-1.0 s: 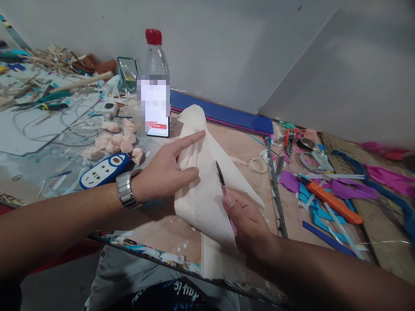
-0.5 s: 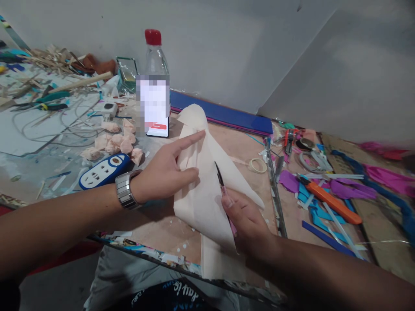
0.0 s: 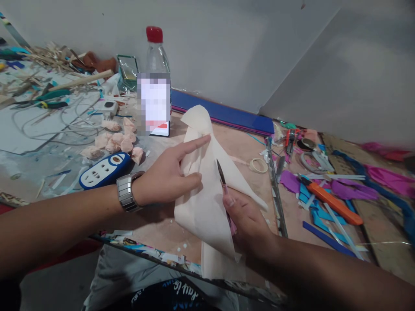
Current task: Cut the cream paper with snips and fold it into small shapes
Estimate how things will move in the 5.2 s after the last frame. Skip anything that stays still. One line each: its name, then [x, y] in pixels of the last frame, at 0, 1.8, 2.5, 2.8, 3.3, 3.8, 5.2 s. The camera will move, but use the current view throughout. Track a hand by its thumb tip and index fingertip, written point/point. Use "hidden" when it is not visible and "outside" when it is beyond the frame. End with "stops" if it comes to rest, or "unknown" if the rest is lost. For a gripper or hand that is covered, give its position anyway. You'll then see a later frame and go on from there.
cream paper sheet: [209, 181] [203, 173] [204, 169] [206, 167] [210, 167] [210, 164] [210, 153]
pink-handled snips: [225, 192] [244, 200] [218, 191] [219, 196] [223, 195] [224, 192] [224, 186]
left hand: [198, 176]/[211, 137] [207, 160]/[198, 140] [204, 156]/[193, 110] [203, 158]/[195, 107] [210, 169]/[204, 111] [211, 172]/[207, 112] [210, 168]/[202, 110]
right hand: [222, 195]/[219, 214] [240, 214]/[221, 209] [215, 206]/[203, 211] [216, 201]/[213, 220] [223, 196]/[216, 216] [221, 197]/[217, 217] [221, 198]/[214, 215]

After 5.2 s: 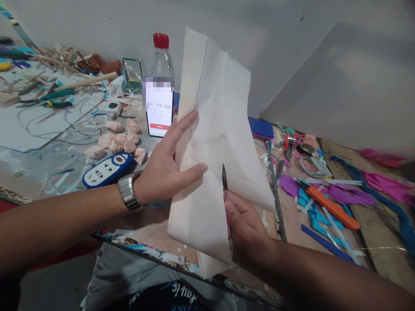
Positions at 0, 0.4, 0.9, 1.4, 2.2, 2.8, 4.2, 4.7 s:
cream paper sheet: [213, 155] [212, 156] [213, 158] [213, 163] [215, 166] hidden [216, 170] [216, 170]
left hand: [212, 170]/[206, 114] [212, 171]/[207, 115] [212, 172]/[206, 114] [211, 172]/[207, 116] [215, 181]/[211, 121] unknown
right hand: [222, 200]/[215, 216] [220, 200]/[216, 219] [222, 200]/[216, 219] [220, 200]/[214, 216] [225, 200]/[219, 221] [224, 199]/[218, 218] [224, 196]/[205, 203] [223, 195]/[207, 202]

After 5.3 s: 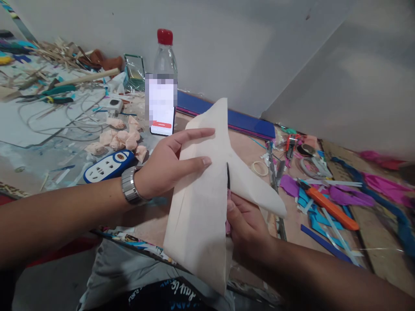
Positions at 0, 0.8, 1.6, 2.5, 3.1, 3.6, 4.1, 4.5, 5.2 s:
cream paper sheet: [211, 186] [211, 186] [214, 183] [215, 184] [215, 184] [215, 182] [216, 178] [218, 182] [218, 182]
left hand: [213, 162]/[217, 133] [217, 180]/[222, 117] [218, 188]/[224, 118] [217, 185]/[223, 117] [216, 186]/[222, 118] [216, 182]/[219, 115] [218, 186]/[222, 115] [219, 194]/[227, 124] [220, 193]/[227, 123]
right hand: [224, 199]/[213, 214] [226, 203]/[214, 218] [224, 204]/[202, 199] [224, 204]/[207, 208] [225, 202]/[211, 213] [224, 201]/[213, 215] [226, 202]/[213, 215] [231, 200]/[217, 223] [232, 197]/[216, 209]

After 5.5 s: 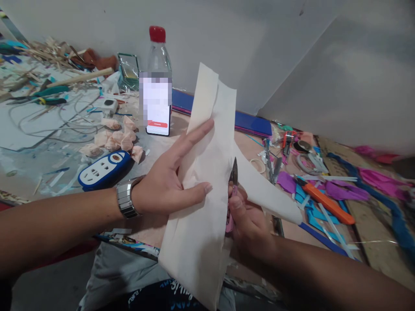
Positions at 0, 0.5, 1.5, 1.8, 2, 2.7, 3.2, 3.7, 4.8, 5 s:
cream paper sheet: [214, 181] [215, 180] [213, 177] [205, 176] [201, 175] [197, 161] [195, 165] [198, 164] [191, 192] [191, 191]
pink-handled snips: [232, 189] [233, 189] [229, 193] [221, 191] [219, 190] [214, 185] [216, 180] [207, 181] [217, 183] [219, 178]
left hand: [217, 194]/[222, 122] [216, 194]/[220, 123] [214, 180]/[208, 106] [208, 141]/[206, 123] [208, 146]/[209, 140] [195, 141]/[196, 132] [196, 133]/[195, 124] [200, 126]/[204, 117] [202, 145]/[205, 126] [203, 145]/[189, 98]
right hand: [230, 195]/[212, 201] [229, 194]/[207, 194] [225, 197]/[206, 197] [215, 198]/[204, 196] [212, 196]/[206, 199] [210, 189]/[208, 203] [212, 185]/[211, 198] [202, 187]/[199, 198] [218, 182]/[211, 195] [222, 181]/[210, 192]

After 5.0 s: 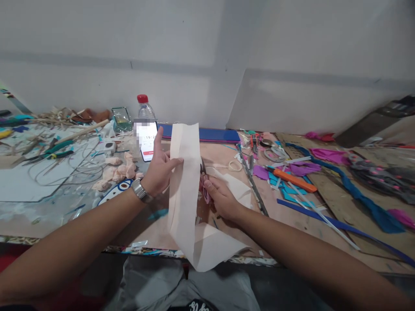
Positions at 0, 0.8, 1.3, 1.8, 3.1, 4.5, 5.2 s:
cream paper sheet: [187, 194] [190, 198] [190, 200] [190, 200] [191, 200] stops
left hand: [187, 159]/[172, 131] [192, 168]/[189, 146] [192, 176]/[198, 152] [189, 176]/[196, 150] [188, 178]/[196, 146] [191, 176]/[195, 146] [192, 179]/[197, 147]

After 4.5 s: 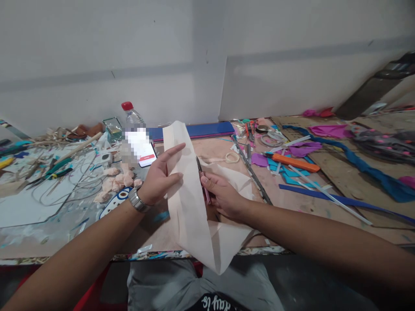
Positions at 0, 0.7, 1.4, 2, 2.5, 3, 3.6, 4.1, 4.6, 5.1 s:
left hand: [184, 175]/[184, 144] [186, 178]/[186, 145] [189, 179]/[186, 145] [189, 179]/[186, 145] [189, 178]/[184, 144] [189, 178]/[184, 143] [189, 178]/[185, 143] [191, 181]/[186, 145] stops

